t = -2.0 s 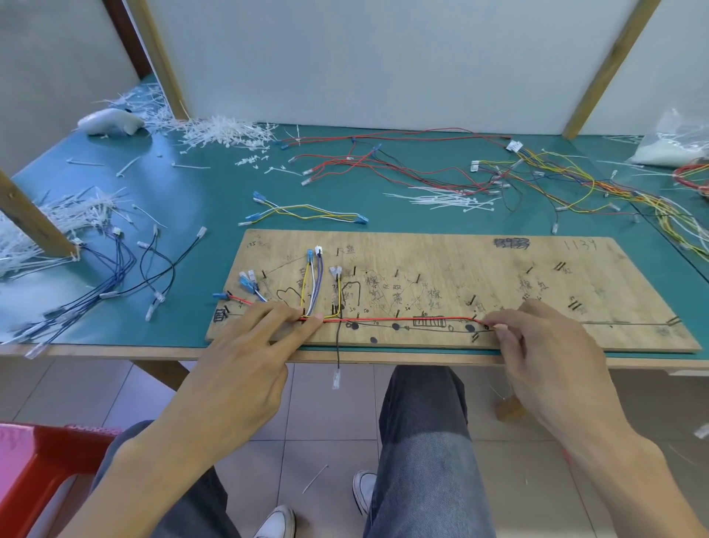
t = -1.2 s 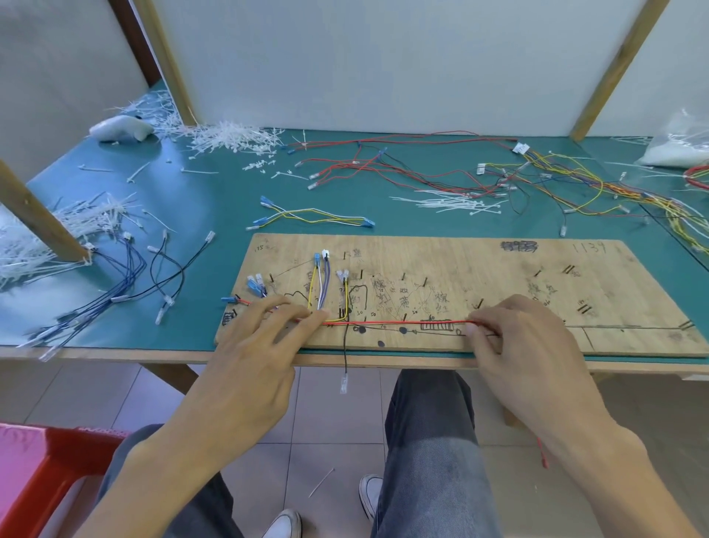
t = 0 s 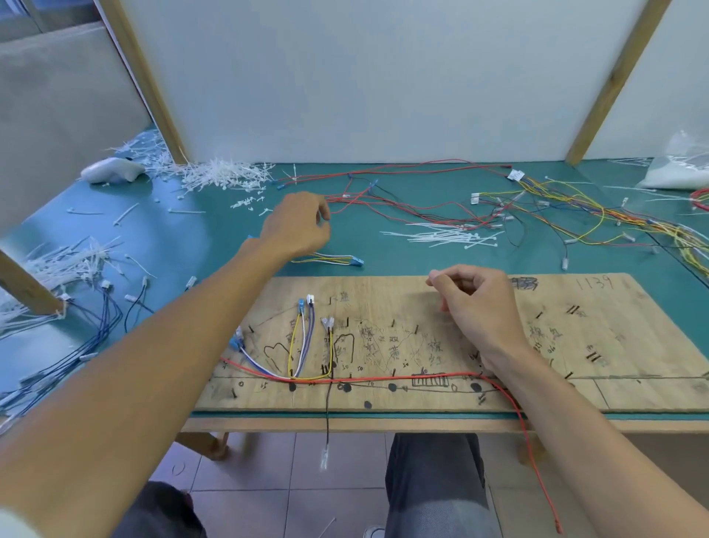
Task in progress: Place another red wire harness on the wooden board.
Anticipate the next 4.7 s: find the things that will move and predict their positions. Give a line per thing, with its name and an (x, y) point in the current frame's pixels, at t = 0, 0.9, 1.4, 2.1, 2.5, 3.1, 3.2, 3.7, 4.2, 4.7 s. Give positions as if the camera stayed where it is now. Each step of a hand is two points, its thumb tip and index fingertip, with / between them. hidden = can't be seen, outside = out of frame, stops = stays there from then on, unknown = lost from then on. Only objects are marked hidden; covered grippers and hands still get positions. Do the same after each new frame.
red harness with dark branches: (393, 209) (398, 198) (429, 198) (394, 202) (387, 280) (360, 235) (365, 233) (326, 289) (356, 312) (366, 392)
left hand: (321, 227)/(326, 223) (353, 131)/(356, 142) (364, 217)/(365, 231) (236, 272)/(243, 284) (215, 298)/(224, 332) (207, 273)/(295, 272) (240, 279)/(314, 292) (197, 279)/(207, 258) (103, 400)/(125, 386) (221, 385)/(227, 377)
right hand: (432, 268)/(426, 282) (436, 268)/(431, 282) (513, 191)/(464, 211) (545, 151)/(544, 135) (539, 260)/(533, 239) (540, 269)/(548, 256) (531, 225)/(537, 196) (295, 256)/(315, 284) (337, 282)/(340, 283) (326, 328)/(326, 348)

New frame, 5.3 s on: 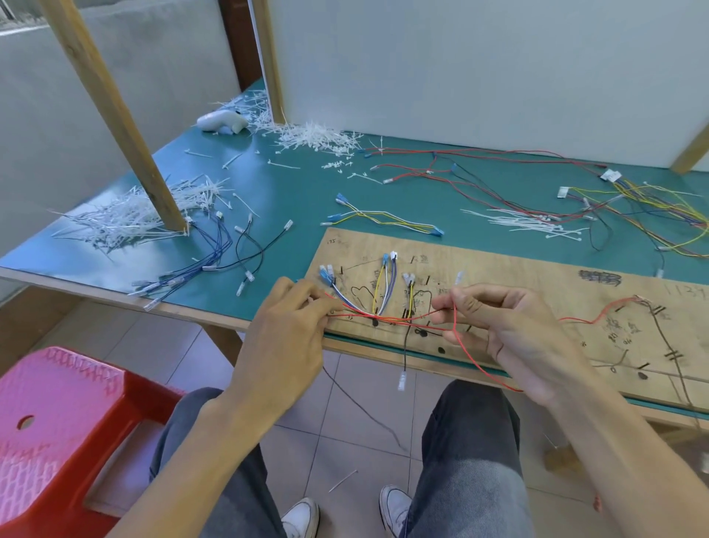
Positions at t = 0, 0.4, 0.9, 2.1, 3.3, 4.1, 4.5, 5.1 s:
red harness with dark branches: (465, 349) (461, 352) (457, 342) (452, 353) (474, 345) (498, 330) (505, 337) (507, 338)
left hand: (323, 318)/(340, 304) (371, 348)/(395, 322) (373, 354)/(390, 325) (373, 367)/(408, 345) (388, 353)/(409, 320) stops
right hand: (454, 289)/(439, 303) (438, 291)/(429, 302) (411, 270)/(415, 282) (399, 290)/(405, 269) (509, 355)/(512, 365) (567, 332)/(571, 335) (606, 386)/(609, 402) (613, 442)/(636, 468)

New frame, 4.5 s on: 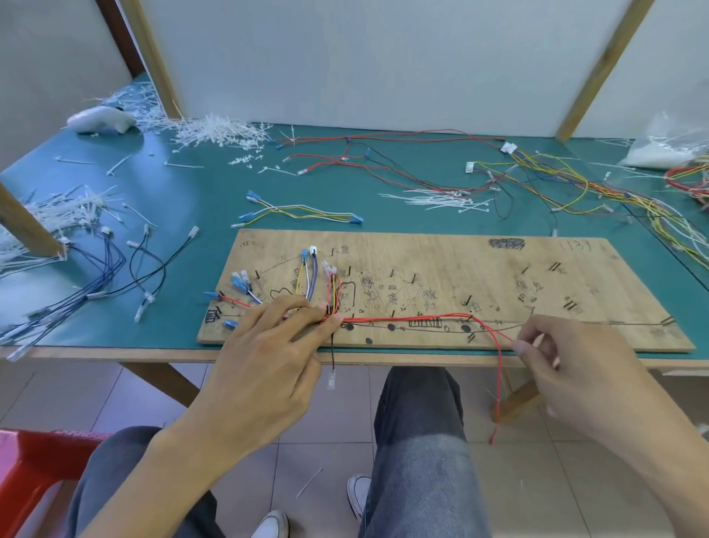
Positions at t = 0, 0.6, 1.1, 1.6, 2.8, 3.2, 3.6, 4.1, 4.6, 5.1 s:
left hand: (310, 351)/(329, 320) (310, 351)/(330, 318) (310, 350)/(330, 317) (309, 351)/(328, 318) (322, 318)/(330, 289) (326, 332)/(339, 305) (320, 344)/(335, 324) (324, 345)/(331, 320) (312, 350)/(331, 319) (380, 259)/(386, 259)
right hand: (518, 345)/(522, 360) (530, 395)/(549, 415) (452, 315)/(442, 316) (512, 336)/(464, 312) (529, 374)/(475, 326) (533, 378)/(474, 327) (566, 375)/(515, 326) (540, 386)/(528, 340) (507, 352)/(470, 311) (525, 288)/(520, 277)

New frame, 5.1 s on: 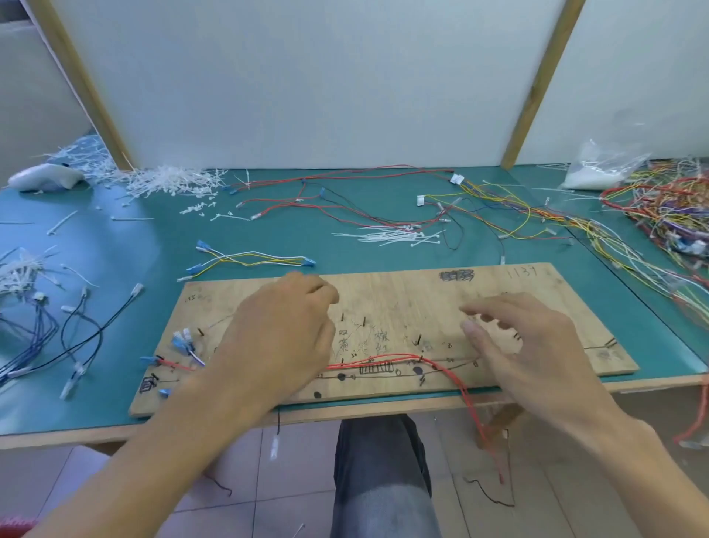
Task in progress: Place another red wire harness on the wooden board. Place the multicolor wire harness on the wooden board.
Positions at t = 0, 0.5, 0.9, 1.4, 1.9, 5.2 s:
multicolor harness with white connector: (521, 222) (521, 222) (488, 207) (555, 174) (557, 233) (163, 423)
left hand: (321, 309)/(330, 307) (380, 310)/(360, 297) (381, 309)/(358, 299) (385, 294)/(366, 288) (484, 148)/(473, 167) unknown
right hand: (468, 326)/(463, 314) (441, 176)/(433, 169) (446, 151)/(437, 150) (459, 112)/(478, 104) (494, 187)/(511, 160) (218, 411)/(271, 394)

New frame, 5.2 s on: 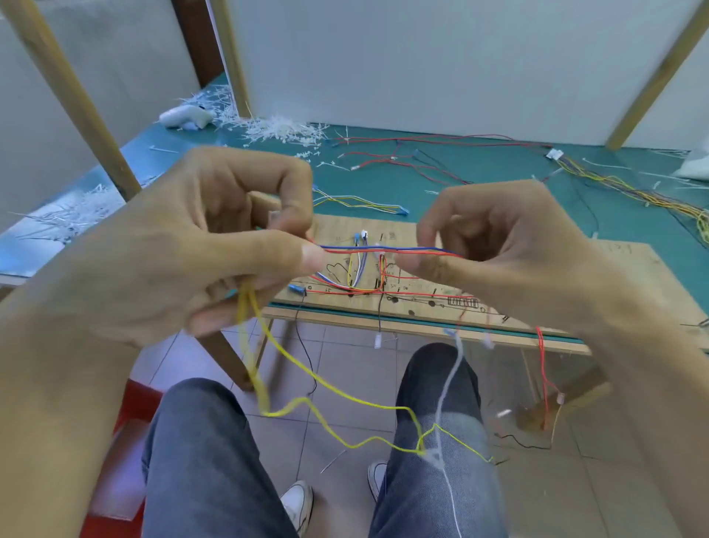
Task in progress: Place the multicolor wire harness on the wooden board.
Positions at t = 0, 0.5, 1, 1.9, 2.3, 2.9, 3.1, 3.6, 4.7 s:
multicolor harness with white connector: (377, 253) (368, 251) (350, 260) (338, 287) (347, 308) (361, 297) (359, 297) (368, 309) (360, 320)
right hand: (403, 259)/(431, 261) (427, 230)/(442, 254) (403, 245)/(419, 255) (360, 295)/(371, 292) (371, 331)/(376, 332) (401, 322)/(382, 291) (412, 309)/(375, 293) (423, 347)/(425, 292) (526, 292)/(533, 274)

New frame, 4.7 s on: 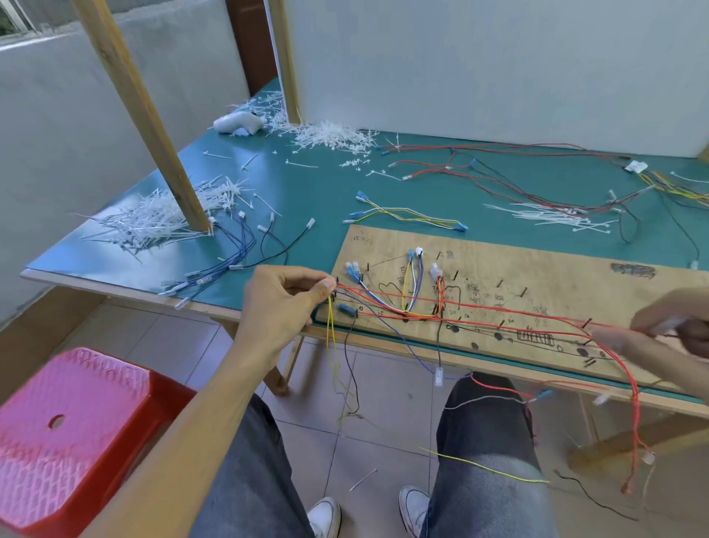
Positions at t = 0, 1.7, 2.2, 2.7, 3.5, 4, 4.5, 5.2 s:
multicolor harness with white connector: (415, 349) hidden hidden hidden (445, 377) (452, 377) (460, 378) (460, 376)

